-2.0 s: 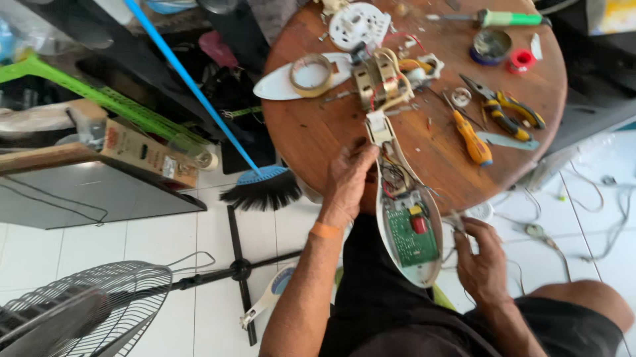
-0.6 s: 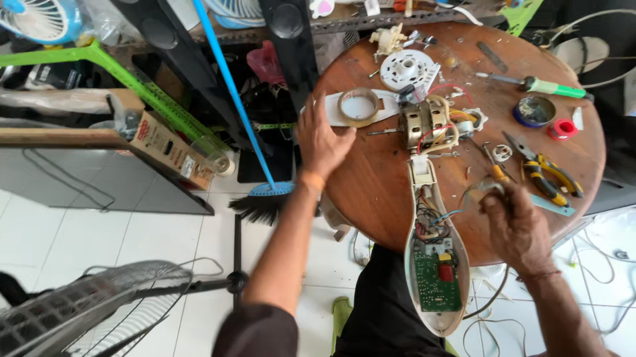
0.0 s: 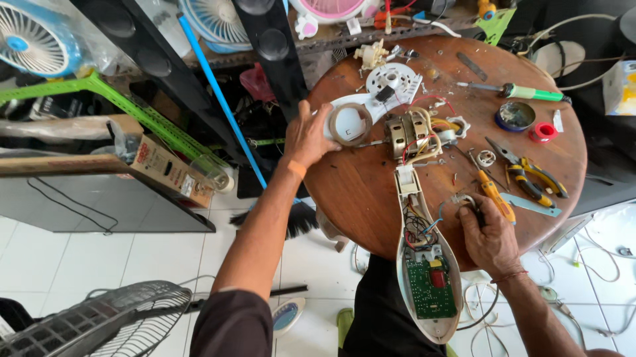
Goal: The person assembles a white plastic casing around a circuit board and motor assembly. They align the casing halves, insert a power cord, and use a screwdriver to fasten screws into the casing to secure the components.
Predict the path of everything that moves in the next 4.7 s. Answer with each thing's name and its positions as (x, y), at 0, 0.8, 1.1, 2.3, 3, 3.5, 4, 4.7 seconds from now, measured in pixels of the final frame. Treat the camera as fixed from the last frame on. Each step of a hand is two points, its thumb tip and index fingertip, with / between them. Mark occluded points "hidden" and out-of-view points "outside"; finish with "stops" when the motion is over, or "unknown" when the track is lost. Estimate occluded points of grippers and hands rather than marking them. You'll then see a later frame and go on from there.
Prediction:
white plastic casing cover: (350, 117) (324, 89) (332, 139) (393, 294) (381, 304) (388, 302) (392, 302) (403, 303)
grey power cord: (467, 201) (461, 199) (480, 212) (474, 226) (453, 247) (464, 298) (460, 293) (458, 291)
left hand: (339, 150)/(331, 108) (304, 120)/(304, 115) (323, 188)/(314, 181) outside/(380, 304) outside/(366, 309) (352, 348)/(375, 310) (346, 342)/(378, 308) (375, 338)/(395, 312)
right hand: (464, 209)/(466, 200) (463, 210)/(460, 201) (483, 225)/(473, 232) (485, 233)/(470, 239) (465, 252)/(457, 244) (465, 261)/(460, 256) (469, 258)/(471, 268) (446, 244)/(447, 249)

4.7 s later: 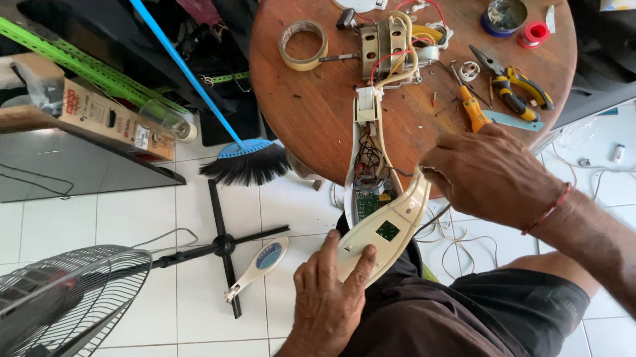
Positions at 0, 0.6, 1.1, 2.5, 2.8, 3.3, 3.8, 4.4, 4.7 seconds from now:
white fan casing with circuit board and attached motor: (370, 178) (370, 178) (370, 178) (394, 191) (386, 190) (392, 199) (382, 188) (339, 167) (364, 187)
white plastic casing cover: (379, 239) (379, 241) (402, 226) (451, 242) (445, 233) (448, 224) (459, 221) (406, 201) (425, 197)
grey power cord: (435, 217) (455, 146) (476, 108) stops
left hand: (352, 273)/(371, 248) (384, 286)/(362, 250) (398, 286)/(377, 243) (405, 178)/(391, 141) (393, 173)/(380, 138) (393, 176)/(376, 147) (378, 160)/(362, 134) (338, 145)/(339, 129) (363, 156)/(357, 138)
right hand: (425, 171)/(426, 176) (431, 242)/(450, 213) (368, 245)/(441, 195) (456, 244)/(454, 188) (444, 232)/(449, 183) (447, 224)/(449, 183) (453, 232)/(453, 182) (396, 237)/(403, 173) (425, 224)/(425, 168)

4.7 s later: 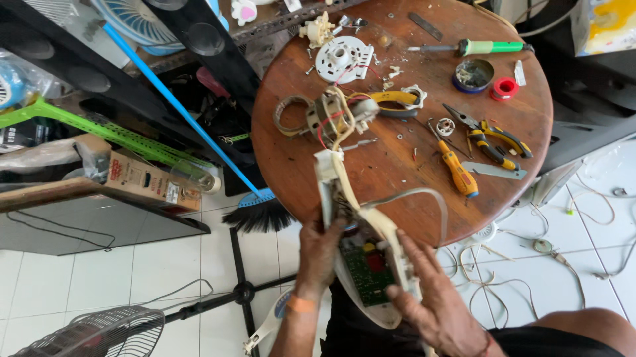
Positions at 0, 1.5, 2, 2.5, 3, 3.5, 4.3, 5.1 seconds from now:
white fan casing with circuit board and attached motor: (354, 243) (377, 237) (377, 237) (374, 236) (374, 235) (373, 233) (370, 224) (367, 219)
white plastic casing cover: (396, 260) (405, 253) (412, 253) (403, 252) (402, 253) (390, 250) (390, 252) (387, 247)
left hand: (344, 217)/(340, 199) (364, 223)/(343, 195) (369, 224)/(357, 194) (361, 233)/(359, 197) (357, 224)/(357, 199) (345, 216)/(355, 198) (356, 215)/(343, 189) (360, 219)/(339, 184)
right hand: (392, 289)/(399, 229) (396, 265)/(409, 212) (401, 265)/(417, 215) (388, 270)/(410, 216) (385, 268)/(409, 220) (372, 264)/(396, 215) (372, 267)/(396, 219) (369, 267)/(392, 220)

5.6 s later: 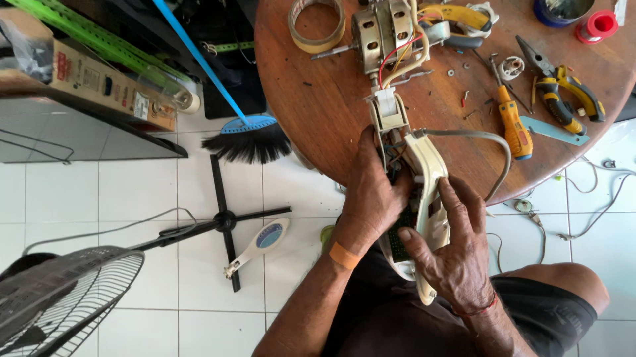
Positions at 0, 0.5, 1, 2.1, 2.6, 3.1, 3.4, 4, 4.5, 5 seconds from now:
white fan casing with circuit board and attached motor: (399, 171) (398, 171) (397, 170) (397, 173) (395, 171) (393, 169) (392, 161) (394, 158) stops
left hand: (406, 168)/(380, 122) (392, 168)/(373, 127) (388, 179)/(376, 126) (389, 174)/(373, 130) (398, 182)/(384, 122) (384, 171)/(381, 130) (389, 172)/(385, 130) (393, 171)/(389, 130) stops
right hand: (405, 234)/(444, 179) (403, 233)/(442, 180) (402, 234)/(442, 181) (402, 234)/(441, 182) (401, 235)/(444, 182) (397, 231)/(437, 185) (396, 224)/(437, 183) (400, 222)/(439, 182) (399, 221)/(441, 186) (403, 216)/(438, 183)

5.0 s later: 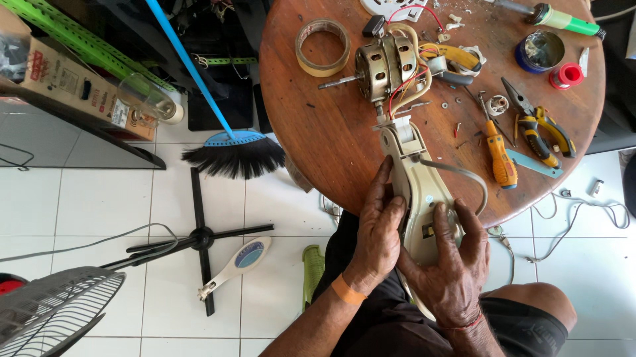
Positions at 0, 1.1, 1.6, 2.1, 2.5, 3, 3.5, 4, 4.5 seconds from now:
white fan casing with circuit board and attached motor: (399, 182) (400, 172) (396, 170) (394, 178) (396, 163) (407, 143) (408, 144) (394, 141) (396, 146)
white plastic casing cover: (427, 226) (434, 219) (424, 208) (419, 234) (423, 234) (434, 212) (435, 203) (422, 206) (424, 205)
left hand: (398, 199)/(392, 159) (408, 186)/(418, 170) (396, 185)/(414, 177) (425, 214)/(420, 173) (425, 212)/(422, 186) (450, 192)/(409, 172) (456, 243)/(443, 215) (448, 264)/(446, 250) (438, 261)/(439, 255)
right hand: (402, 240)/(439, 209) (403, 237)/(448, 200) (393, 233)/(435, 197) (416, 259)/(452, 196) (437, 295)/(422, 259) (450, 275)/(433, 274) (474, 286)/(444, 268) (445, 281)/(424, 257) (498, 176)/(520, 169)

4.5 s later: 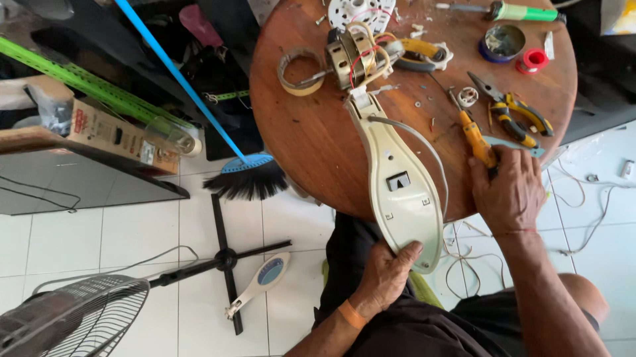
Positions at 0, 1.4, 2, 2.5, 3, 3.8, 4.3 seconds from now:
orange-handled screwdriver: (477, 141) (504, 320) (492, 298) (499, 305) (498, 303) (499, 299) (494, 303)
left hand: (419, 244)/(424, 240) (435, 238)/(431, 226) (435, 238)/(432, 234) stops
right hand: (474, 161)/(495, 152) (509, 344)/(533, 328) (503, 335)/(511, 301) (503, 328)/(521, 300) (502, 324)/(525, 305) (502, 331)/(531, 302) (497, 335)/(515, 300)

